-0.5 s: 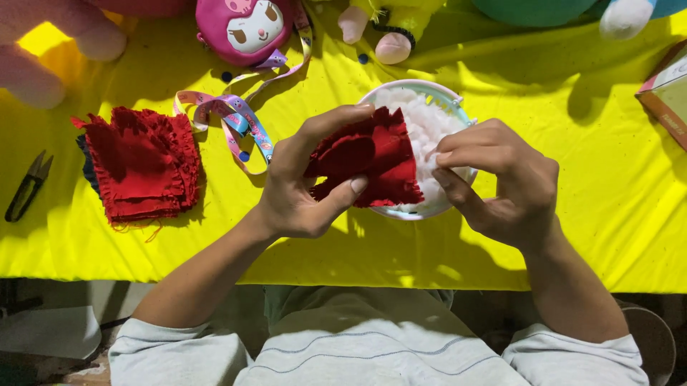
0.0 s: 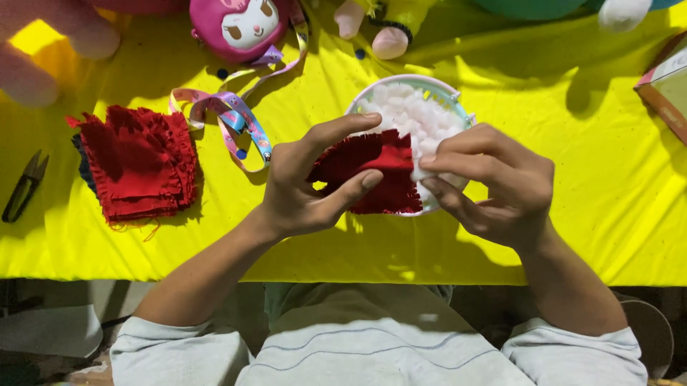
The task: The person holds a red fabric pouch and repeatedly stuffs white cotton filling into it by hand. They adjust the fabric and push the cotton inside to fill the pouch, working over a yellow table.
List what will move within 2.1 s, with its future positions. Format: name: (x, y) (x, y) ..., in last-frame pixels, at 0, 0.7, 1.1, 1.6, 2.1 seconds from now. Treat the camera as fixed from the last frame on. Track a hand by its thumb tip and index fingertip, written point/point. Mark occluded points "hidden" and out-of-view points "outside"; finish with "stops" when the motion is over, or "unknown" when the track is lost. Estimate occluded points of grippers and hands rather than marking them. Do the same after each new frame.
red fabric pouch: (370, 172) (372, 172) (379, 177) (377, 182) (374, 189)
left hand: (375, 171)/(365, 123) (371, 168)/(370, 130) (392, 190)/(384, 144) (395, 195)/(382, 159) (386, 190)/(391, 169)
right hand: (428, 176)/(429, 163) (422, 183)/(431, 175) (427, 181)/(430, 172) (422, 196)/(430, 181) (412, 194)/(412, 180)

